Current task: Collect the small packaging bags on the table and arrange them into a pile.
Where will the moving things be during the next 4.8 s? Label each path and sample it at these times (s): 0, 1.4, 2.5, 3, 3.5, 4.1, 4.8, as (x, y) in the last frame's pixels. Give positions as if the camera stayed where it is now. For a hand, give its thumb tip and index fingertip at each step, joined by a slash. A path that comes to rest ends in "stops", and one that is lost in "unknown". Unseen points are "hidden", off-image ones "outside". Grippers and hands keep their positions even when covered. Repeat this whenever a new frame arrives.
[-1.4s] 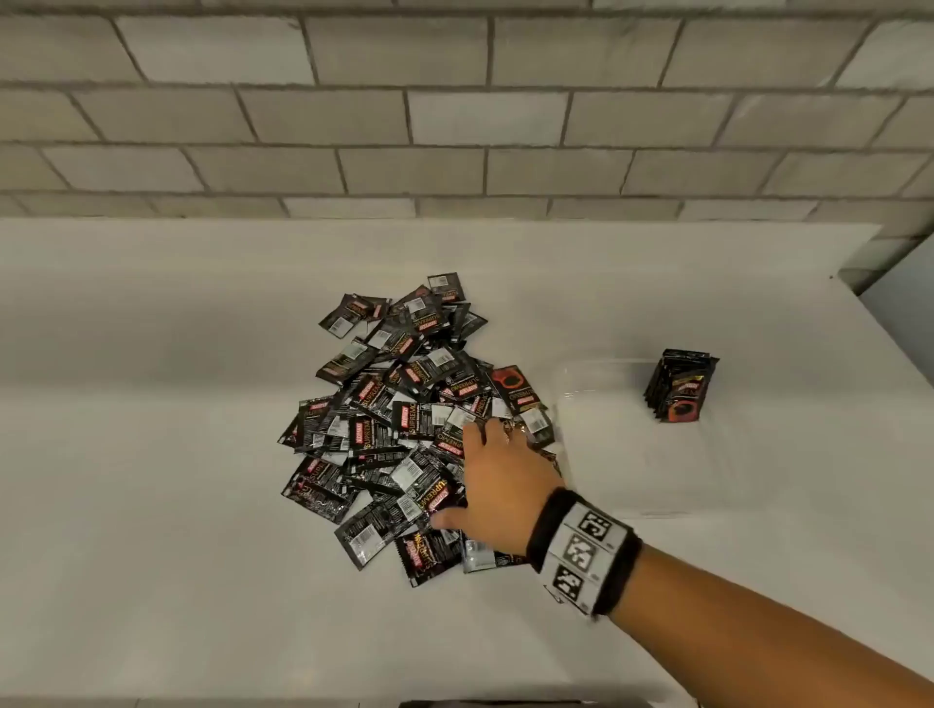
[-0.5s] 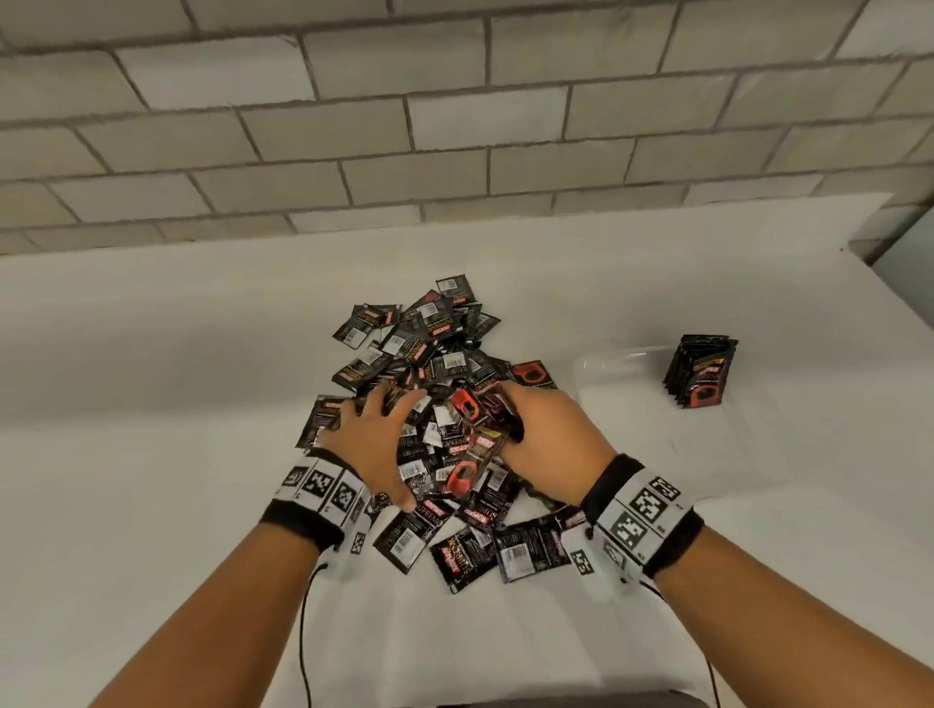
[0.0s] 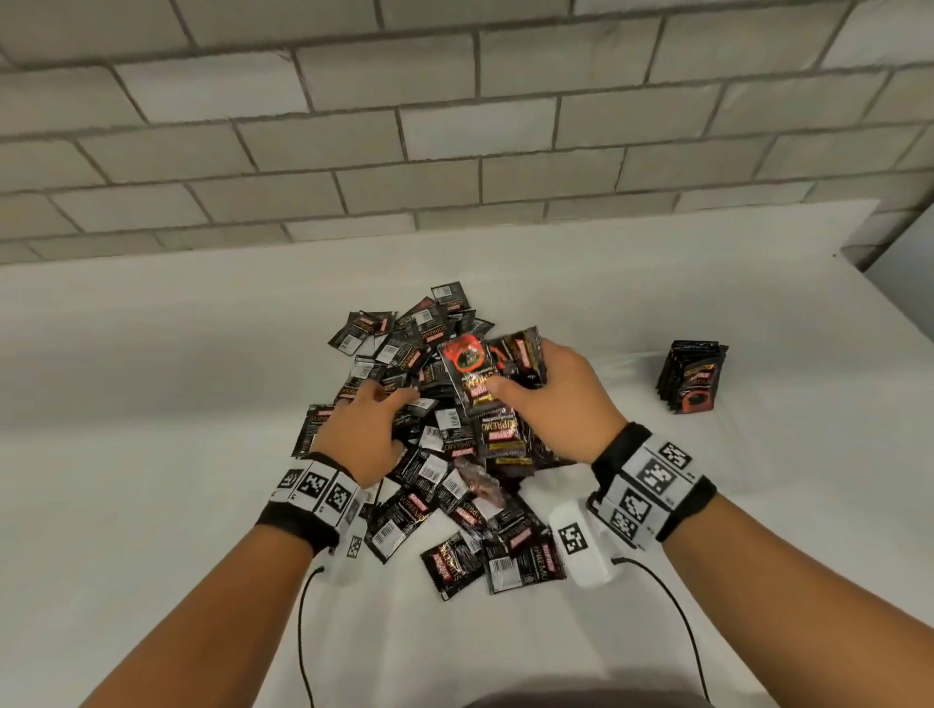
bunch of black and red sachets: (496, 394) (626, 464) (626, 464) (626, 464) (626, 464) (626, 464) hidden
bunch of black and red sachets: (406, 416) (464, 380) (630, 408) (602, 418) (607, 431) stops
bunch of black and red sachets: hidden hidden hidden hidden (458, 467) (375, 474) (399, 509)
left hand: (395, 439)/(416, 390) (476, 412)/(484, 364) (518, 573)/(501, 448) (486, 524)/(474, 401) (457, 495)/(465, 447) (392, 469)/(388, 460) (400, 556)/(409, 475)
right hand: (491, 376)/(495, 365) (593, 390)/(600, 362) (605, 397)/(620, 369) (592, 424)/(623, 387) (480, 546)/(487, 439) (520, 468)/(497, 458) (476, 525)/(445, 425)

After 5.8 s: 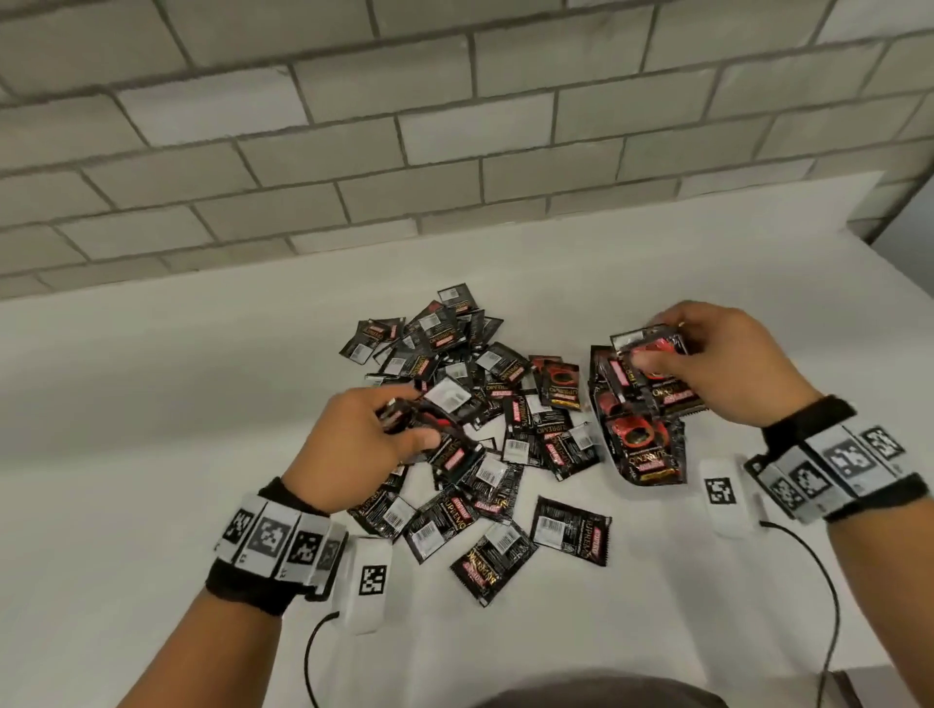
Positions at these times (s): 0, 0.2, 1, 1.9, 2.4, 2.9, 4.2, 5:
bunch of black and red sachets: (649, 365) (655, 443) (666, 449) (666, 449) hidden hidden hidden hidden
bunch of black and red sachets: (435, 426) (538, 371) (639, 418) (649, 414) (684, 423) (684, 423) hidden hidden
bunch of black and red sachets: hidden hidden hidden hidden (528, 462) (508, 437) (666, 400) (689, 423)
bunch of black and red sachets: hidden hidden hidden hidden (416, 453) (435, 431) (399, 434) (638, 417)
left hand: (438, 437)/(435, 412) (542, 380)/(528, 328) (630, 378)/(626, 313) (458, 476)/(428, 413) (480, 529)/(484, 418) (464, 464)/(447, 401) (392, 443)/(388, 444) (641, 432)/(628, 401)
right hand: (630, 360)/(644, 336) (633, 431)/(645, 404) (656, 416)/(658, 397) (646, 365)/(662, 350) (523, 509)/(526, 426) (522, 481)/(505, 442) (665, 387)/(673, 351) (722, 386)/(703, 385)

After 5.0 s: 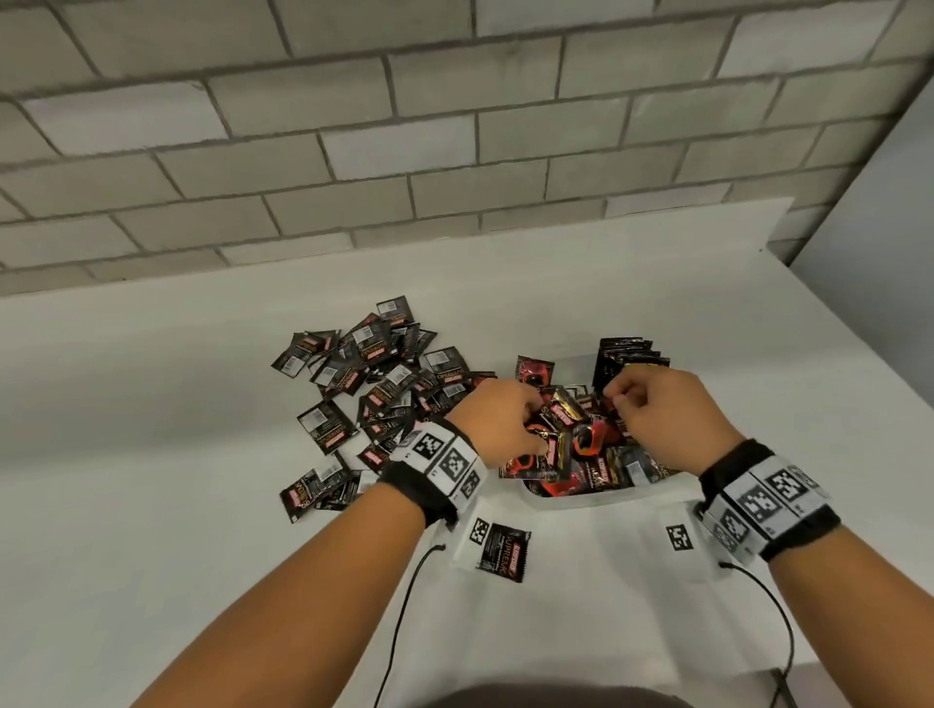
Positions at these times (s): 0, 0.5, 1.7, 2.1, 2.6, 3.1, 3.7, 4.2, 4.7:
bunch of black and red sachets: (547, 431) hidden (558, 450) (558, 450) hidden hidden hidden hidden hidden
bunch of black and red sachets: hidden (370, 416) (324, 423) (316, 485) (348, 503) (433, 372) (575, 399) (563, 406) (551, 413)
bunch of black and red sachets: hidden hidden (450, 460) (439, 457) (558, 391) (554, 422) hidden hidden hidden
bunch of black and red sachets: hidden hidden hidden hidden hidden hidden (284, 560) (284, 559) (214, 525)
left hand: (546, 446)/(538, 415) (381, 436)/(360, 383) (303, 415)/(314, 404) (305, 486)/(316, 477) (335, 511)/(322, 497) (415, 385)/(392, 380) (587, 424)/(578, 363) (308, 563)/(287, 500) (237, 536)/(224, 506)
right hand: (623, 400)/(605, 399) (514, 461)/(499, 455) (443, 511)/(443, 434) (462, 475)/(441, 460) (557, 388)/(555, 361) (583, 396)/(579, 377) (593, 417)/(575, 388) (470, 424)/(464, 420) (398, 500)/(389, 455)

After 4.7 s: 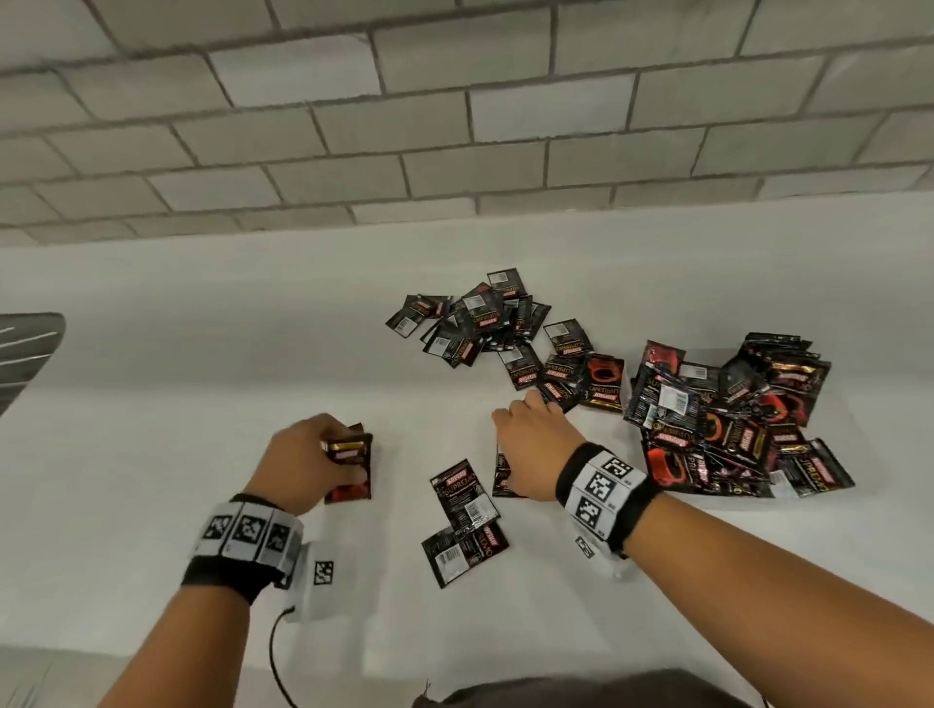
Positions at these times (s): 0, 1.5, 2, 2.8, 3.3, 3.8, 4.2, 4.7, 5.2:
bunch of black and red sachets: (347, 464) (444, 528) (456, 342) (477, 355) (450, 353) (429, 383) (431, 354) (671, 345) (706, 397)
bunch of black and red sachets: (508, 470) (522, 398) (519, 446) (512, 461) (517, 473) (518, 487) (588, 450) (719, 436) (720, 448)
left hand: (359, 478)/(349, 449) (437, 542)/(437, 516) (473, 342)/(464, 329) (489, 370)/(477, 313) (470, 347)/(466, 329) (445, 389)/(442, 363) (445, 361)/(438, 341) (686, 357)/(665, 331) (726, 392)/(683, 336)
right hand: (509, 470)/(502, 424) (528, 407)/(543, 381) (522, 464)/(510, 433) (522, 482)/(511, 430) (530, 467)/(539, 427) (535, 476)/(534, 448) (590, 431)/(579, 419) (710, 424)/(726, 376) (752, 401)/(742, 360)

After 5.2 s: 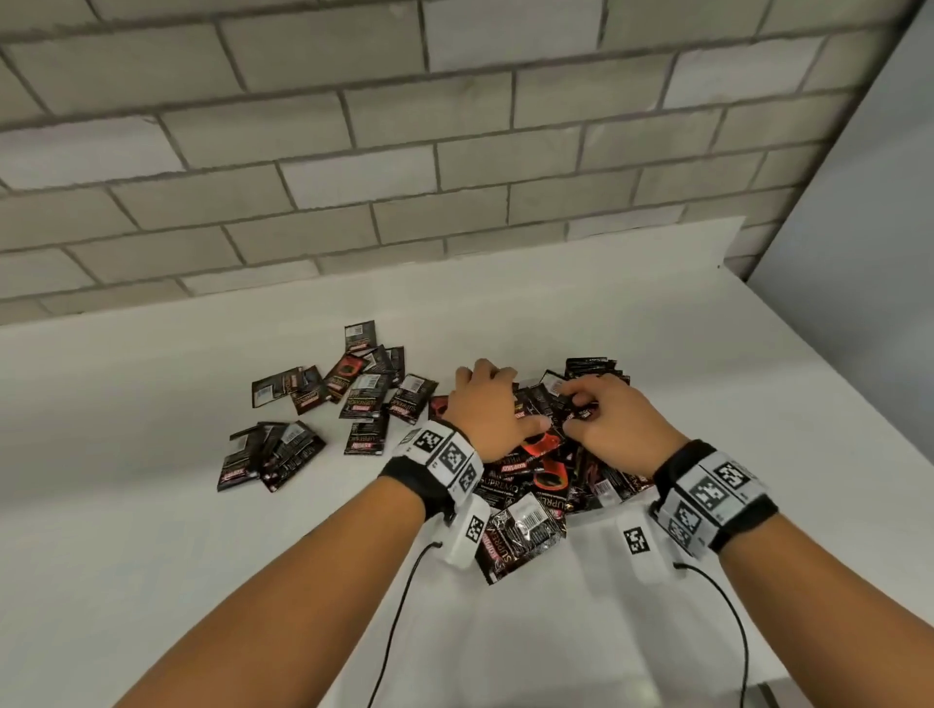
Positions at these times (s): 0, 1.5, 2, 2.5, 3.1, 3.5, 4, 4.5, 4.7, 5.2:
bunch of black and red sachets: (270, 454) (270, 454) (280, 459) (292, 472) (255, 469) (235, 492) (279, 492) (310, 482) (320, 481) (276, 478)
bunch of black and red sachets: (372, 409) (372, 409) (357, 409) (355, 399) (340, 441) (327, 454) (330, 481) (394, 495) (396, 500) (332, 568)
left hand: (545, 419)/(510, 371) (349, 558)/(352, 522) (293, 469)/(286, 441) (299, 477)/(303, 433) (263, 459)/(261, 441) (231, 495)/(245, 458) (289, 496)/(290, 459) (306, 489)/(295, 451) (309, 487)/(305, 453) (271, 483)/(260, 456)
right hand: (566, 423)/(557, 387) (393, 470)/(395, 451) (366, 456)/(354, 398) (361, 429)/(351, 408) (342, 447)/(343, 385) (342, 478)/(341, 425) (313, 469)/(316, 453) (389, 479)/(371, 447) (396, 481)/(398, 457) (340, 556)/(312, 532)

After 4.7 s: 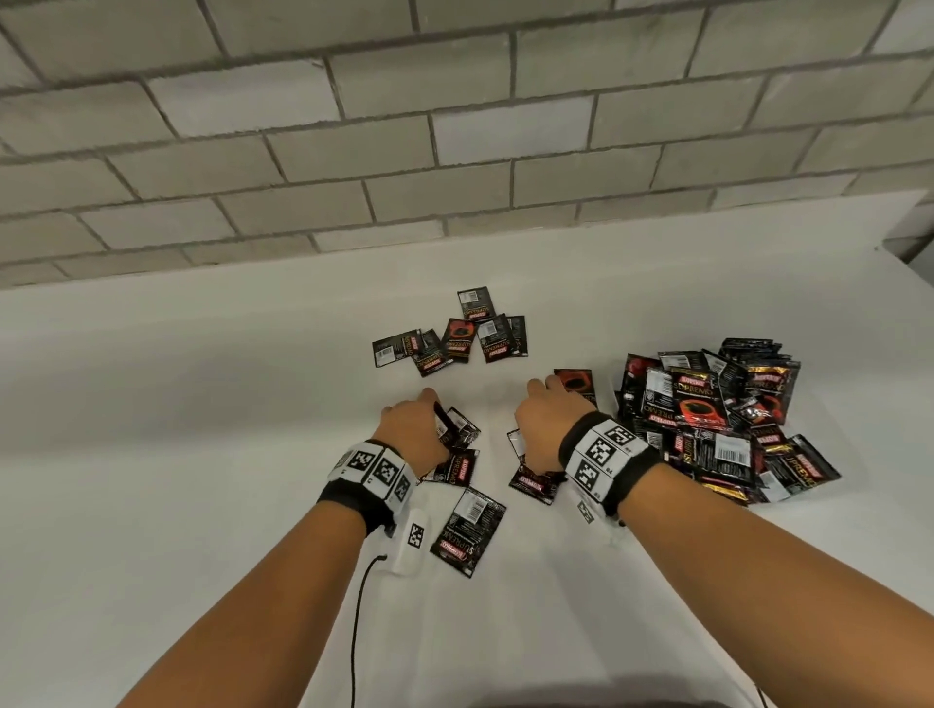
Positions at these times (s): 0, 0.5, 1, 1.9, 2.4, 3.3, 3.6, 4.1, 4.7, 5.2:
bunch of black and red sachets: (454, 444) (411, 437) (438, 430) (669, 389) (647, 380) stops
bunch of black and red sachets: (533, 470) (479, 531) (492, 512) (749, 446) stops
bunch of black and red sachets: (483, 328) (483, 328) (483, 328) (483, 328) (493, 325) (486, 451) (483, 456) (501, 464) (499, 457) (507, 468)
black sachet with red cup: (576, 384) (576, 384) (576, 384) (576, 384) (576, 384) (576, 384) (573, 383) (537, 424) (485, 414) (510, 430)
left hand: (441, 448)/(435, 415) (407, 441)/(395, 414) (438, 436)/(421, 405) (687, 380)/(665, 337) (515, 354)/(479, 316) (506, 390)/(492, 350) (454, 355)/(437, 335) (493, 504)/(476, 400) (478, 474)/(473, 442) (436, 452)/(454, 447)
right hand: (535, 451)/(532, 427) (490, 520)/(454, 493) (513, 507)/(485, 477) (748, 446)/(760, 410) (760, 396)/(770, 381) (533, 445)/(529, 417) (534, 452)/(557, 391) (532, 439)/(556, 400) (500, 428)/(499, 404) (511, 438)/(524, 436)

